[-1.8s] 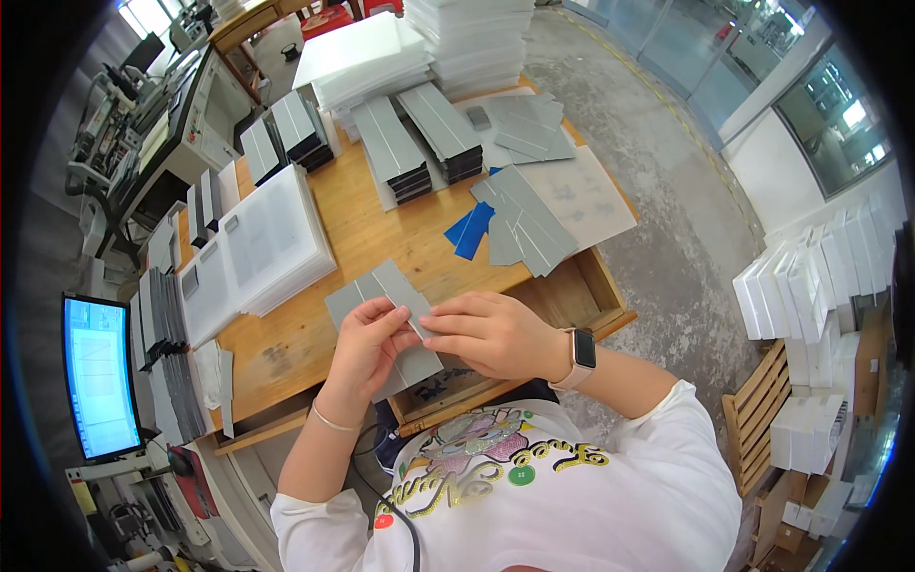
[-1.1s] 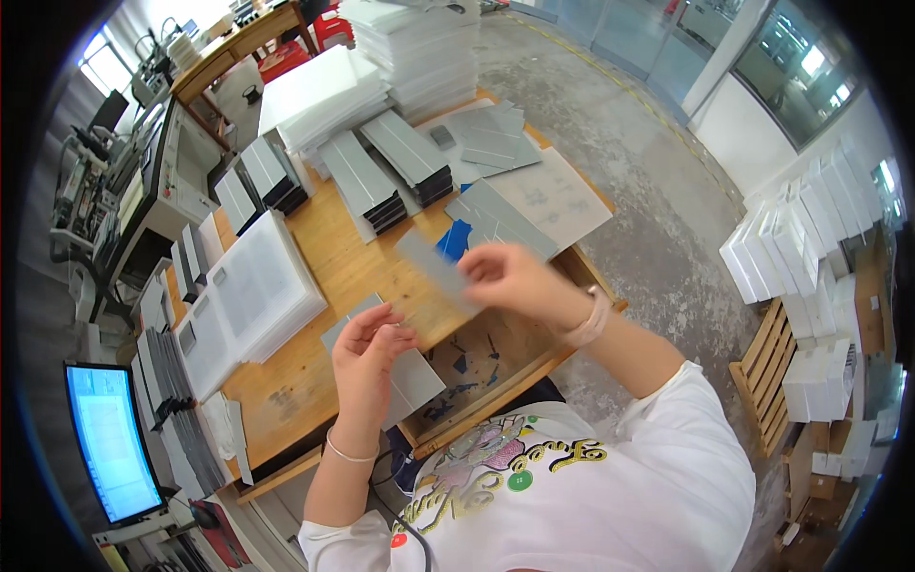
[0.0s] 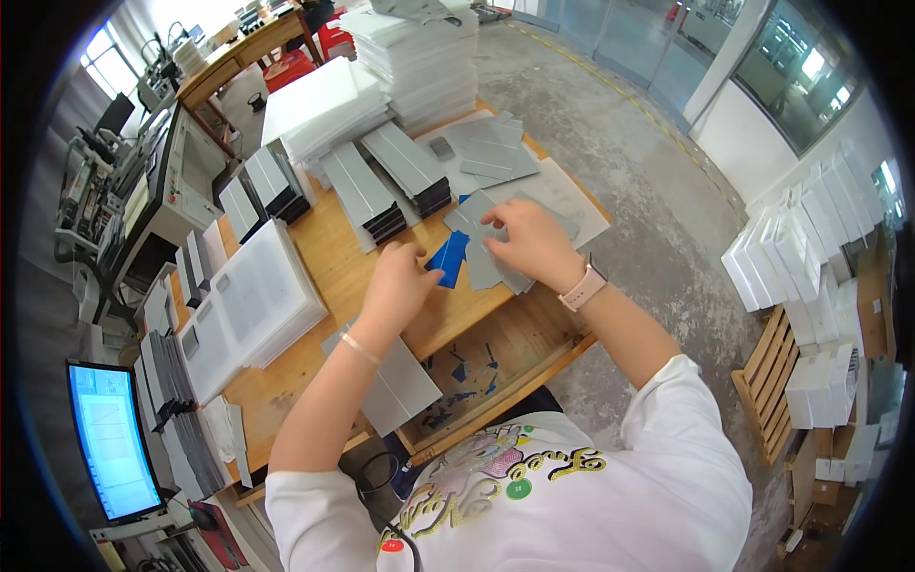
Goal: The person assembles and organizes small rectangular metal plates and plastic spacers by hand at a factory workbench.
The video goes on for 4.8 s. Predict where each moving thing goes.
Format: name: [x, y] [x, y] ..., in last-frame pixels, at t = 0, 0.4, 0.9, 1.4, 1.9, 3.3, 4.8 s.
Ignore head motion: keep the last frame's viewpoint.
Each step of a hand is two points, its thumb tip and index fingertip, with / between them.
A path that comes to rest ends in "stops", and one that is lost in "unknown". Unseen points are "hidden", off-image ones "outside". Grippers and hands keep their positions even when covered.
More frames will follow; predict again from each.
left hand: [435, 271]/[422, 256] [454, 267]/[436, 255] [457, 270]/[437, 257] [447, 270]/[431, 255] [439, 265]/[429, 255] [435, 289]/[427, 273] [439, 275]/[431, 258]
right hand: [494, 239]/[494, 222] [519, 235]/[519, 218] [510, 243]/[508, 226] [518, 244]/[518, 228] [511, 251]/[508, 234] [569, 210]/[570, 206] [570, 213]/[571, 208]

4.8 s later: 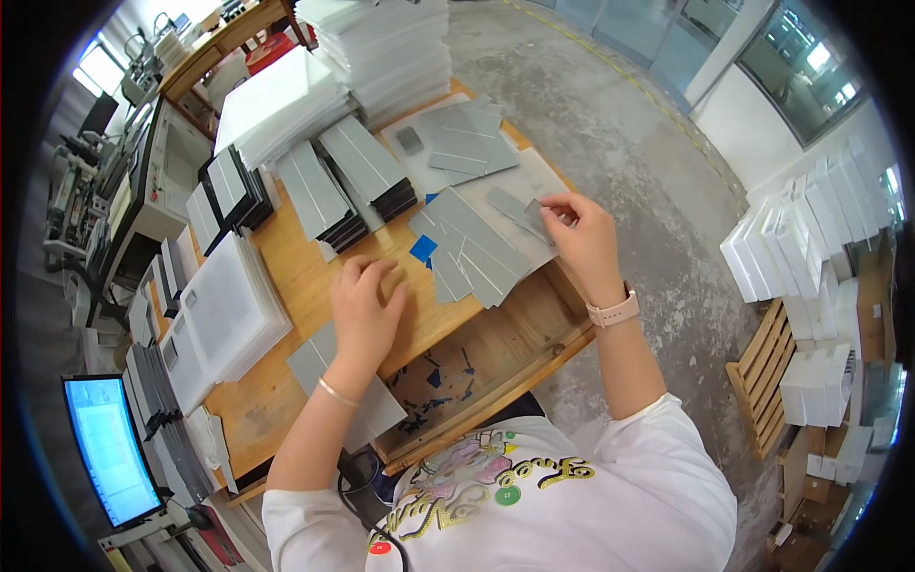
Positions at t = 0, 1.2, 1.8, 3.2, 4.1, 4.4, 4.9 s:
small blue and gray piece: [392, 279] [414, 255] [411, 257] hidden hidden hidden hidden
left hand: [401, 285]/[391, 267] [406, 270]/[404, 261] [410, 268]/[398, 253] [303, 414]/[292, 401] [374, 433]/[351, 410] [378, 437]/[353, 431] [376, 435]/[347, 432]
right hand: [547, 212]/[549, 206] [534, 224]/[533, 218] [504, 252]/[500, 243] [548, 213]/[553, 200] [408, 409]/[410, 380] [415, 409]/[414, 386] [416, 403]/[424, 380]

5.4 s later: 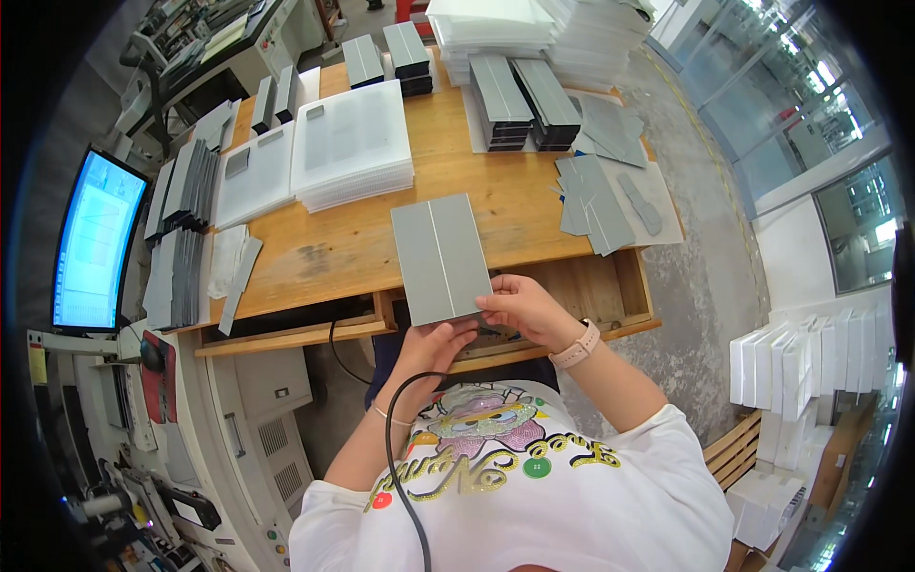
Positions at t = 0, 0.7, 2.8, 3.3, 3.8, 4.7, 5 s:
left hand: [450, 322]/[457, 301] [465, 317]/[459, 296] stops

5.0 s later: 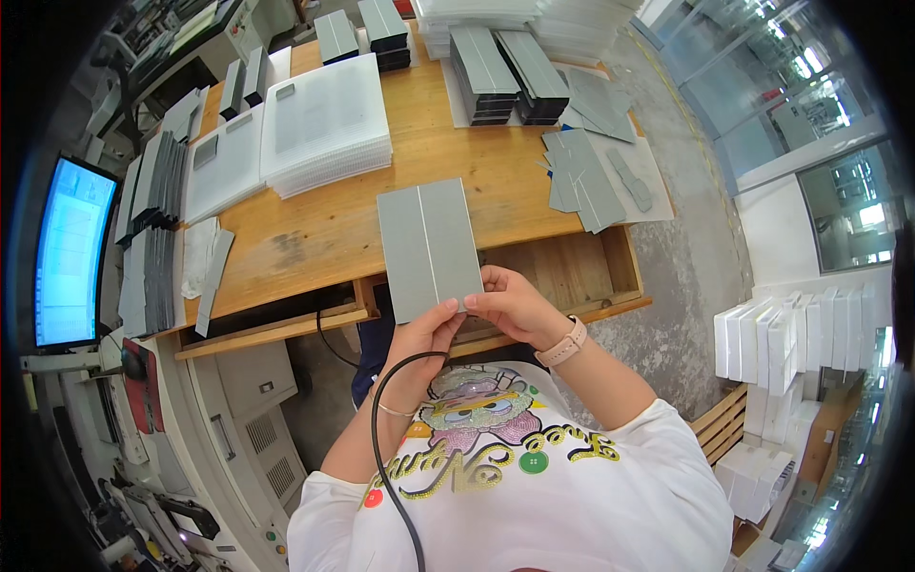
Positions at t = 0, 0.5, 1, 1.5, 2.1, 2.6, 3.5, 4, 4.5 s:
left hand: [449, 300]/[450, 284] [440, 306]/[438, 284] [440, 297]/[439, 278] [442, 301]/[432, 277] [451, 298]/[446, 278] [448, 296]/[447, 280] [452, 291]/[441, 274] [429, 295]/[429, 280] [436, 296]/[430, 278]
right hand: [470, 296]/[468, 284] [458, 299]/[458, 286] [458, 294]/[456, 282] [459, 297]/[458, 285] [470, 294]/[469, 282] [467, 295]/[466, 284] [513, 259]/[510, 253] [467, 289]/[452, 279] [451, 293]/[450, 280]

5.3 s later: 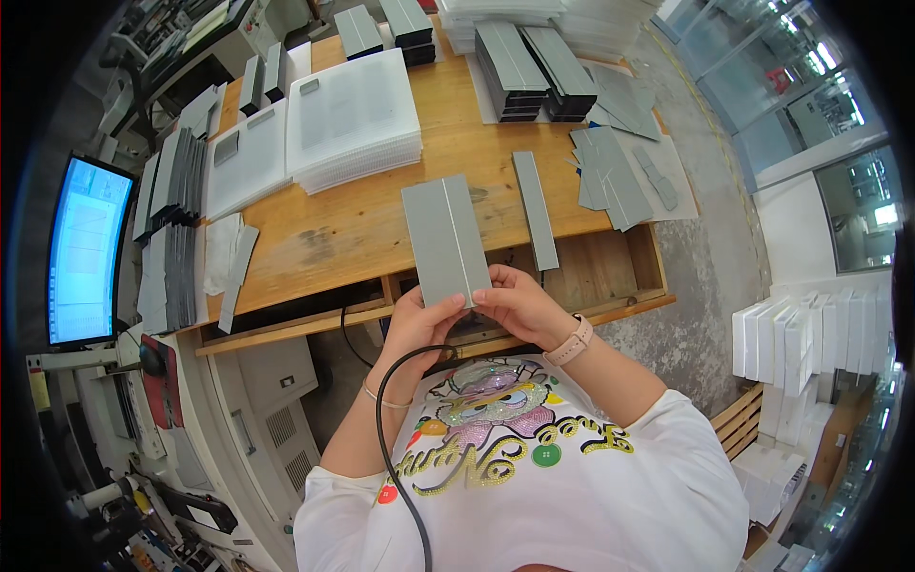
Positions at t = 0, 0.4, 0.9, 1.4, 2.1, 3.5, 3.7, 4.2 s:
gray rectangular metal plate: [445, 240] [445, 239] [446, 238] [445, 239] [435, 242] [436, 237] [436, 238] [420, 239]
left hand: [460, 294]/[458, 280] [461, 297]/[457, 281] [460, 297]/[458, 281] [460, 294]/[459, 278] [463, 290]/[458, 277] [441, 297]/[439, 276] stops
right hand: [478, 292]/[477, 280] [478, 292]/[476, 282] [479, 292]/[475, 282] [479, 290]/[475, 281] [499, 265]/[497, 257] [459, 295]/[460, 282] [459, 292]/[458, 280] [461, 284]/[458, 274]

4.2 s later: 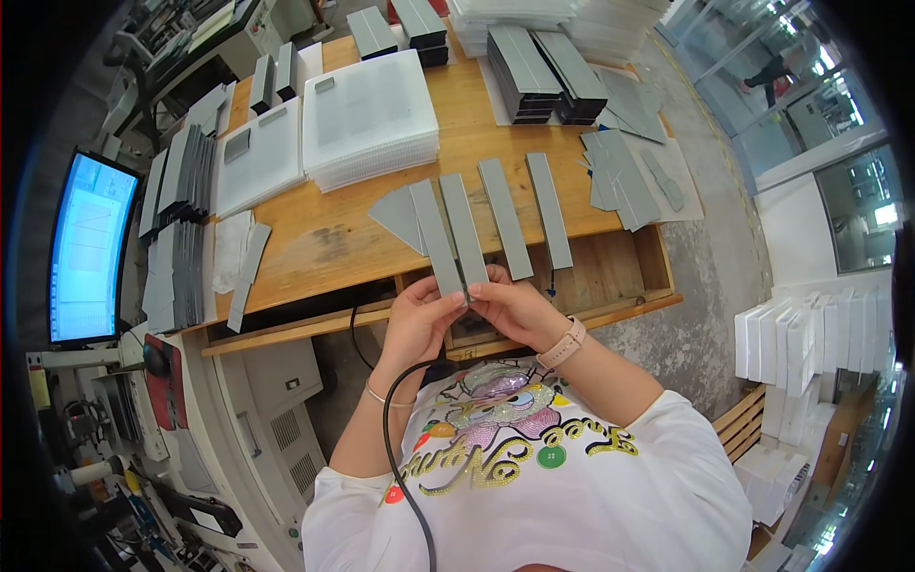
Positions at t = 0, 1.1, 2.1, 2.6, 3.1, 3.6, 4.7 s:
gray rectangular metal plate: [435, 239] [402, 194] [396, 151] [458, 118] [505, 190] [485, 180] [467, 236]
narrow gray metal strip: [463, 232] [498, 259] [498, 259] [498, 259] [498, 259] [498, 259] [527, 274]
short gray spacer piece: hidden hidden hidden [384, 214] [367, 222] [366, 232] [366, 232]
left hand: [458, 294]/[455, 275] [426, 263]/[418, 241] [399, 217]/[405, 189] [378, 224]/[372, 193] [361, 237]/[352, 210] [444, 269]/[471, 266] [460, 270]/[475, 268]
right hand: [475, 283]/[472, 273] [412, 175]/[418, 144] [387, 113]/[386, 100] [458, 75]/[453, 66] [481, 166]/[468, 144] [470, 250]/[470, 245] [497, 198]/[472, 185]

